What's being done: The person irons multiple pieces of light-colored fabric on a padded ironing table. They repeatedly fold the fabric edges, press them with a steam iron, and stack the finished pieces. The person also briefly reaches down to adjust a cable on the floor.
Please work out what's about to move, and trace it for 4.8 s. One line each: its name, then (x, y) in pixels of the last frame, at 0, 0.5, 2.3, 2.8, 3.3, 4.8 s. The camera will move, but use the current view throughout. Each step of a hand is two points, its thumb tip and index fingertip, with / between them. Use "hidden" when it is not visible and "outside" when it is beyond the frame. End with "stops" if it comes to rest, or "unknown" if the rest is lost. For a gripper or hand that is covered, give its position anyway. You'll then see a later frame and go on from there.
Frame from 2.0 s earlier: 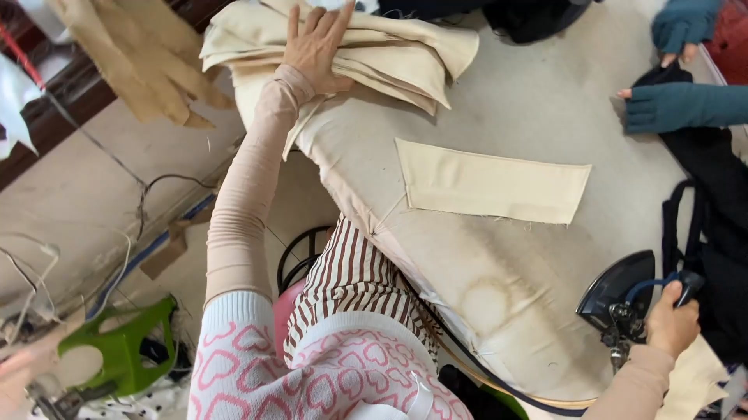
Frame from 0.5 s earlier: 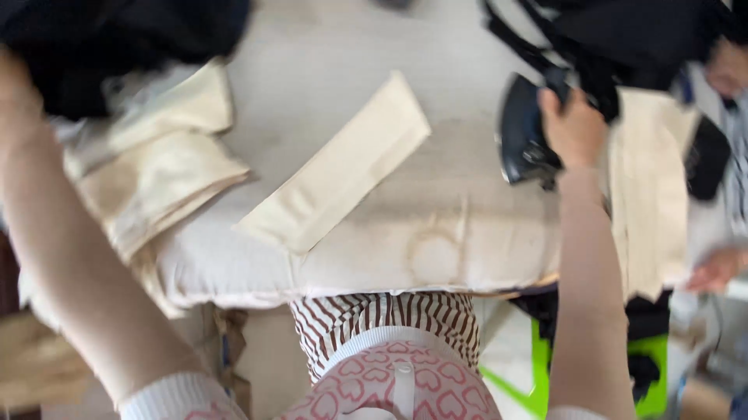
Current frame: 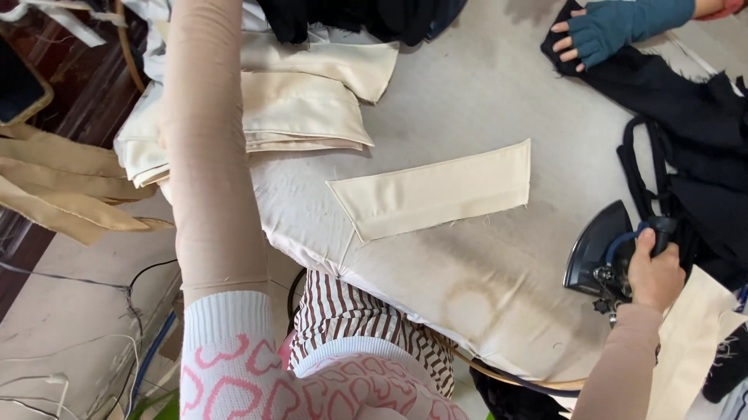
stack of cream fabric pieces: (275, 111) (275, 111) (275, 146) (288, 141) (281, 143) (276, 132)
pile of black fabric: (356, 18) (356, 23) outside outside outside (308, 46)
white polka-dot fabric: (257, 46) (257, 46) (257, 46) outside outside (192, 51)
right hand: (650, 233)/(657, 252) (652, 226)/(660, 245) (255, 28)/outside outside outside (435, 75)/(435, 59)

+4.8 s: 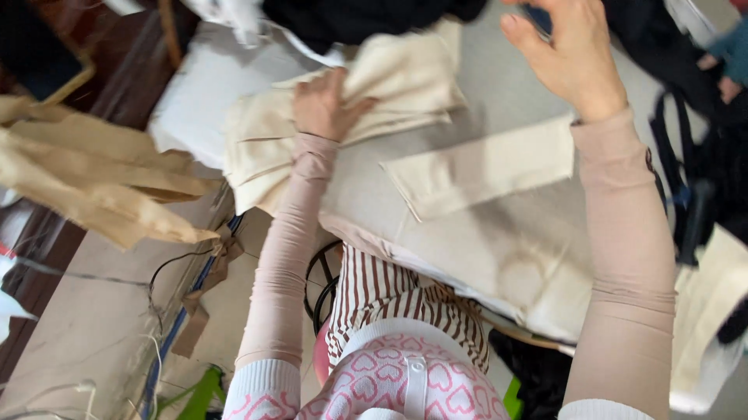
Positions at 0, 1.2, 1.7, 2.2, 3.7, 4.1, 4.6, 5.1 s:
cream fabric strip: (485, 167) (506, 178) (492, 228) (490, 243) (489, 208) (492, 214) (499, 217) (501, 217)
left hand: (378, 100)/(343, 73) (451, 201)/(454, 197) (450, 223)/(442, 217) (449, 228)/(447, 216) (444, 172)/(448, 173) (439, 189)/(438, 185) (503, 217)/(500, 215) (498, 231)/(504, 213)
right hand: (533, 42)/(532, 24) (521, 197)/(531, 183) (545, 243)/(559, 243) (554, 241)/(565, 239) (557, 223)/(559, 213) (573, 219)/(567, 228) (567, 227)/(565, 231) (575, 234)/(572, 229)

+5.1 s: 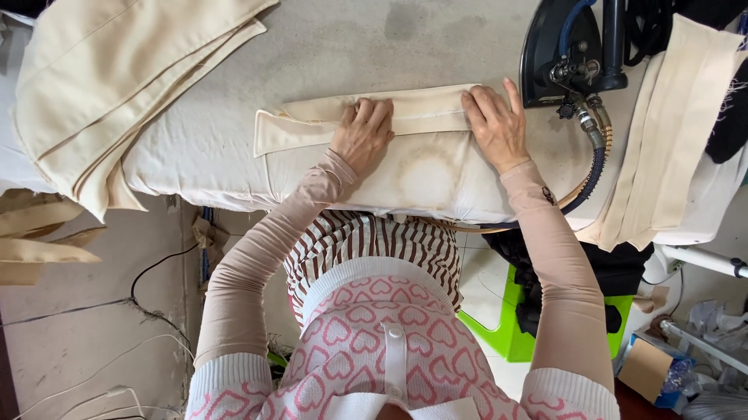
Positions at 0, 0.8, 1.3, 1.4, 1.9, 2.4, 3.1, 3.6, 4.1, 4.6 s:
black steam iron: (568, 51) (568, 51) (562, 56) (559, 57) (503, 96) (483, 97) (432, 101) (431, 103) (329, 115) (281, 123)
cream fabric strip: (392, 114) (366, 119) (370, 120) (369, 118) (366, 119) (360, 117) (354, 117) (337, 123) (274, 136) (402, 121)
left hand: (390, 132)/(385, 109) (442, 144)/(446, 97) (444, 151)/(444, 95) (443, 151)/(444, 95) (448, 146)/(448, 93) (412, 147)/(401, 109) (284, 99)/(277, 89) (268, 123)/(272, 125) (257, 132)/(256, 136) (170, 199)/(189, 192)
right hand: (469, 102)/(465, 97) (472, 123)/(464, 99) (610, 16)/(590, 35) (606, 25)/(591, 42) (521, 76)/(543, 103) (480, 79)/(509, 90) (426, 96)/(468, 97) (428, 100)/(467, 102) (317, 137)/(362, 109) (266, 141)/(322, 115)

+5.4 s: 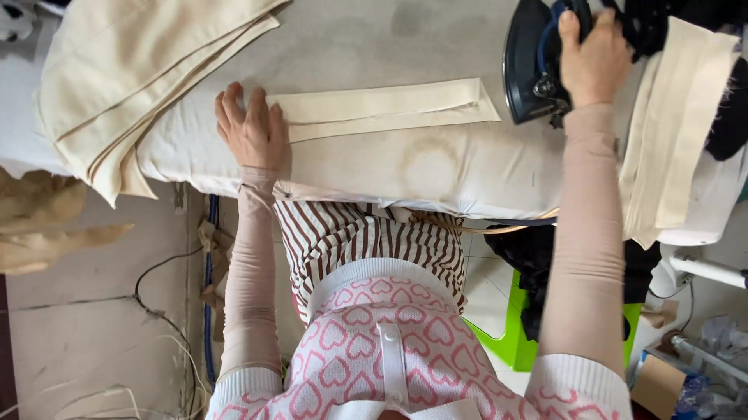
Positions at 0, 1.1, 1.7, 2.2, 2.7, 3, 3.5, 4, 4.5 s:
black steam iron: (545, 61) (551, 62) (551, 62) (552, 61) (554, 71) (597, 53) (566, 54) (587, 51) (477, 51)
cream fabric strip: (374, 108) outside hidden hidden hidden hidden hidden hidden hidden
cream fabric strip: hidden hidden (148, 30) (212, 28) (472, 48) (433, 72) (426, 75) (412, 90) (394, 101)
left hand: (274, 106)/(259, 93) (373, 196)/(378, 173) (241, 37)/(227, 12) (318, 8)/outside (418, 86)/(421, 59) (365, 145)/(366, 107) (344, 144)/(341, 138) (333, 142)/(325, 151) (331, 150)/(333, 152)
right hand: (559, 19)/(595, 18) (732, 154)/outside (605, 35)/(646, 2) (574, 15)/(589, 27) (607, 11)/(593, 31) (647, 30)/(633, 40) (605, 56)/(596, 68) (623, 64)/(610, 69) (467, 22)/(501, 39)

